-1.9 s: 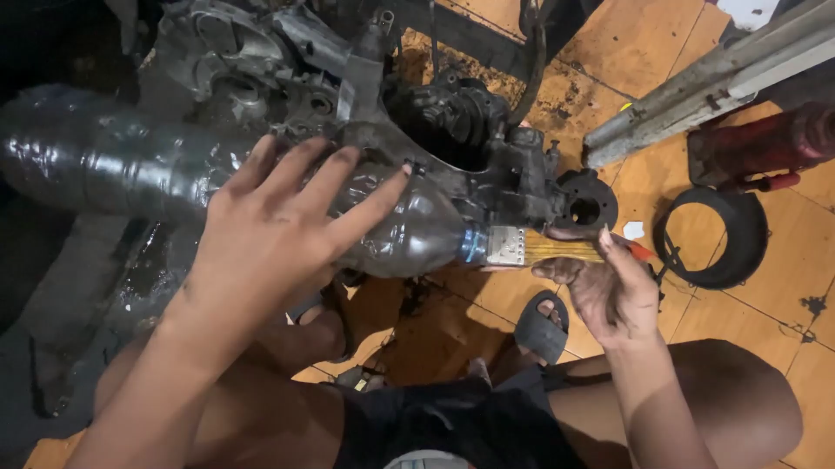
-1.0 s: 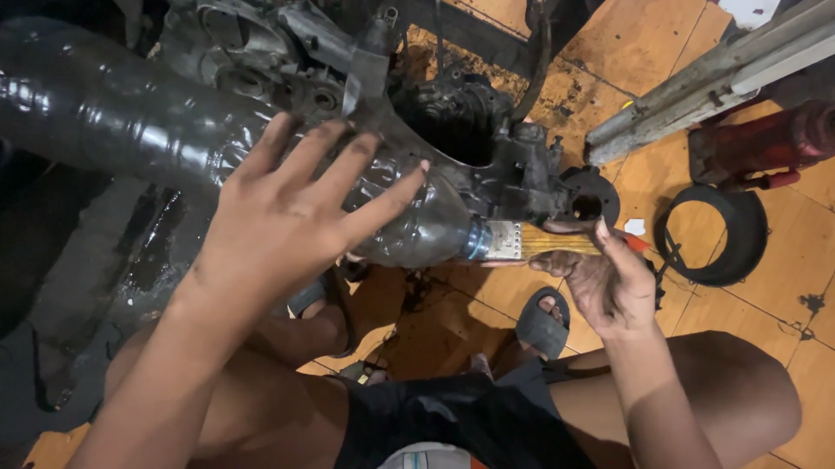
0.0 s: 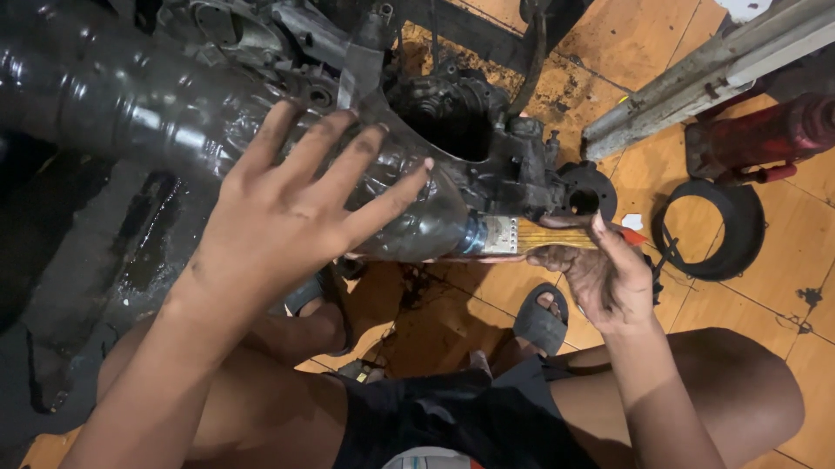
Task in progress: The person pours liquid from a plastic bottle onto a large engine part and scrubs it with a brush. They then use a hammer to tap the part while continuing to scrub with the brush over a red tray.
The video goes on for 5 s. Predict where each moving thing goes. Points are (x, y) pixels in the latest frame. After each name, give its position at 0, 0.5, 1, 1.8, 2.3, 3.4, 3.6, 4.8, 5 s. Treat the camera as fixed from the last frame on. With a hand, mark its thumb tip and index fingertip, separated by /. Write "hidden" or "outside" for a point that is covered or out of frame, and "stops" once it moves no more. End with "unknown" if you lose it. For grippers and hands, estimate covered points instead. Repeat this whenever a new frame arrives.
clear plastic bottle: (219, 128) (216, 120) (218, 127) (216, 120) (275, 73) (281, 138) (281, 142) (273, 139) (273, 139)
paintbrush with yellow handle and orange tip: (551, 236) (549, 235) (549, 235) (551, 233) (612, 211) (613, 197) (610, 196) (491, 200) (490, 179)
left hand: (355, 157)/(425, 159) (362, 161)/(426, 161) (323, 163)/(411, 149) (322, 168)/(412, 146) (316, 137)/(241, 7) (289, 166)/(243, 113) (283, 156)/(215, 73) (382, 191)/(325, 132) (378, 185)/(325, 134)
right hand: (595, 220)/(559, 224) (594, 222)/(558, 222) (595, 220)/(559, 224) (596, 221)/(566, 223) (667, 217)/(649, 198) (629, 196)/(623, 210) (638, 198)/(625, 211) (471, 192)/(476, 190) (471, 172)/(479, 184)

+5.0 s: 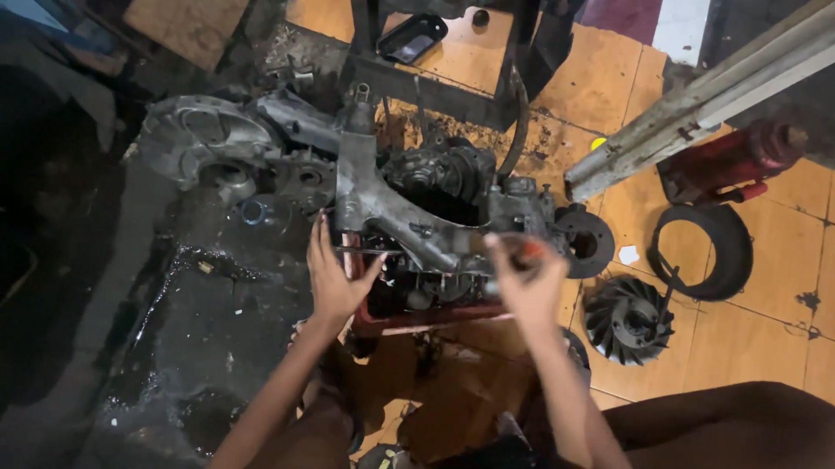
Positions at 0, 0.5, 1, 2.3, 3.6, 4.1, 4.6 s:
paintbrush with yellow handle and orange tip: (502, 245) (474, 277) (473, 298) (461, 261) (457, 217) (472, 235) (433, 281)
left hand: (384, 260)/(326, 218) (368, 246)/(331, 218) (361, 244)/(332, 215) (357, 251)/(332, 220) (350, 258)/(334, 221) stops
right hand: (483, 241)/(492, 251) (467, 283)/(473, 281) (473, 307)/(461, 289) (458, 266)/(457, 260) (448, 221)/(451, 215) (479, 242)/(474, 238) (438, 305)/(432, 289)

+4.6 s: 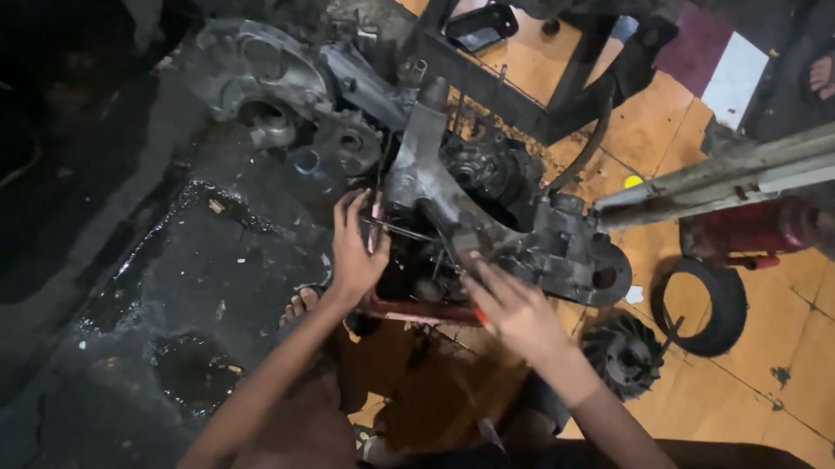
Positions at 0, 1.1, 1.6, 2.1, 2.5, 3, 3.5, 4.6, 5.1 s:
paintbrush with yellow handle and orange tip: (472, 276) (473, 164) (457, 136) (484, 141) (520, 198) (458, 191) (470, 191) (485, 192) (435, 199)
left hand: (384, 236)/(367, 191) (403, 232)/(378, 202) (383, 227)/(364, 201) (364, 233)/(350, 205) (335, 221)/(316, 194) (418, 417)/(410, 344) (478, 383)/(489, 343) (465, 338)/(457, 327) (455, 331)/(452, 329)
right hand: (473, 301)/(469, 284) (472, 176)/(476, 167) (453, 153)/(451, 142) (486, 153)/(481, 138) (529, 209)/(519, 197) (451, 210)/(467, 217) (457, 188)/(452, 185) (477, 187)/(489, 193) (431, 208)/(440, 210)

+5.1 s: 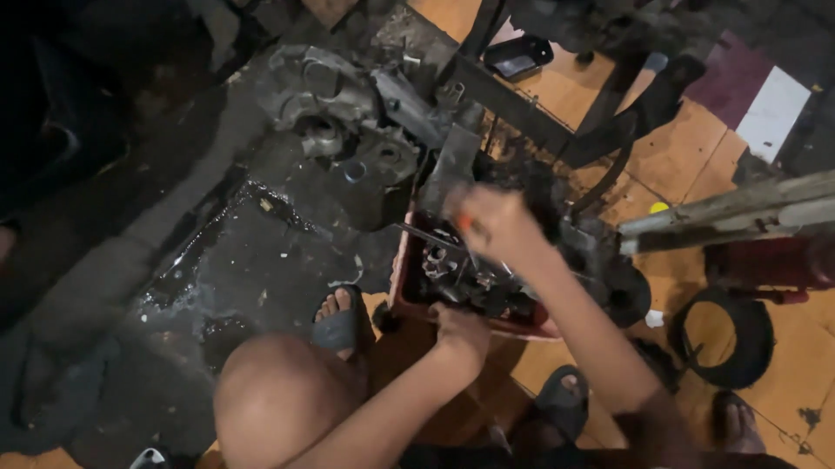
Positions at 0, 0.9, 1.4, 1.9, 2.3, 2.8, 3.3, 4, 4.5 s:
paintbrush with yellow handle and orange tip: (461, 212) (421, 210) (423, 190) (446, 177) (486, 119) (528, 121) (496, 187) (503, 141) (481, 126)
left hand: (471, 335)/(468, 334) (486, 343)/(486, 326) (492, 331)/(491, 329) (501, 345)/(493, 328) (501, 331)/(493, 323) (500, 336)/(474, 334) (455, 263)/(415, 195) (454, 177)/(422, 163) (421, 155)/(418, 188)
right hand: (456, 220)/(465, 222) (431, 218)/(430, 210) (419, 206)/(423, 208) (434, 176)/(446, 181) (470, 118)/(483, 116) (520, 121)/(525, 118) (489, 191)/(492, 184) (500, 148)/(504, 142) (480, 134)/(476, 117)

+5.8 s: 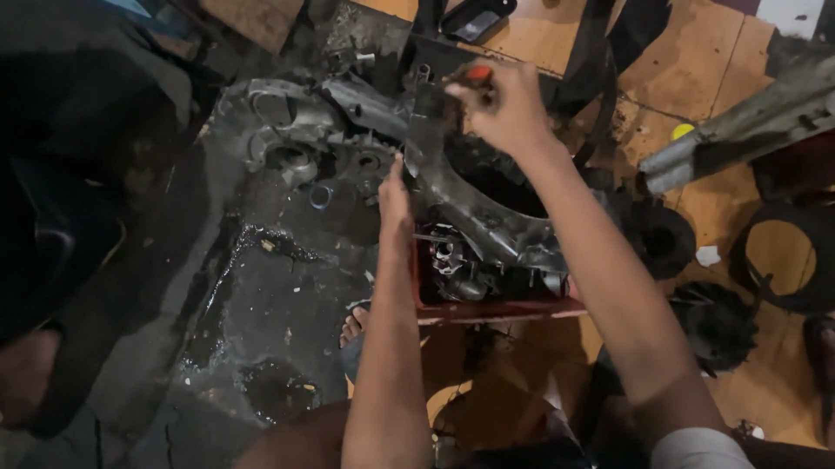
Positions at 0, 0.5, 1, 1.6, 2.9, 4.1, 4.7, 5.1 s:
paintbrush with yellow handle and orange tip: (462, 81) (464, 183) (614, 230) (597, 240) (575, 321) (670, 293) (621, 282) (578, 309)
left hand: (398, 155)/(416, 162) (409, 140)/(412, 156) (431, 142)/(403, 161) (446, 144)/(401, 170) (441, 143)/(412, 179) (439, 144)/(410, 173) (446, 144)/(406, 174) (447, 144)/(409, 174)
right hand: (454, 85)/(457, 90) (460, 188)/(459, 184) (601, 244)/(609, 243) (580, 245)/(585, 250) (587, 330)/(570, 319) (647, 293)/(654, 282) (605, 274)/(617, 273) (572, 320)/(575, 318)

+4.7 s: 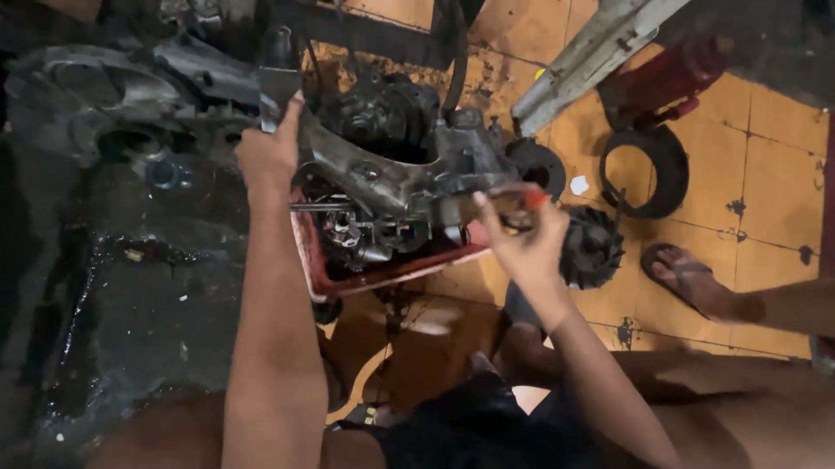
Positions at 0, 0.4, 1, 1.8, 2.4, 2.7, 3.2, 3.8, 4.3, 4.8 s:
paintbrush with yellow handle and orange tip: (493, 203) (465, 241) (477, 208) (495, 186) (542, 182) (458, 230) (553, 201) (549, 202) (555, 210) (545, 203)
right hand: (478, 199)/(487, 195) (462, 253)/(463, 249) (487, 228)/(470, 201) (478, 180)/(486, 176) (529, 167)/(540, 177) (450, 229)/(444, 224) (552, 187)/(569, 197) (534, 190)/(541, 201) (541, 201)/(551, 209) (532, 216)/(539, 213)

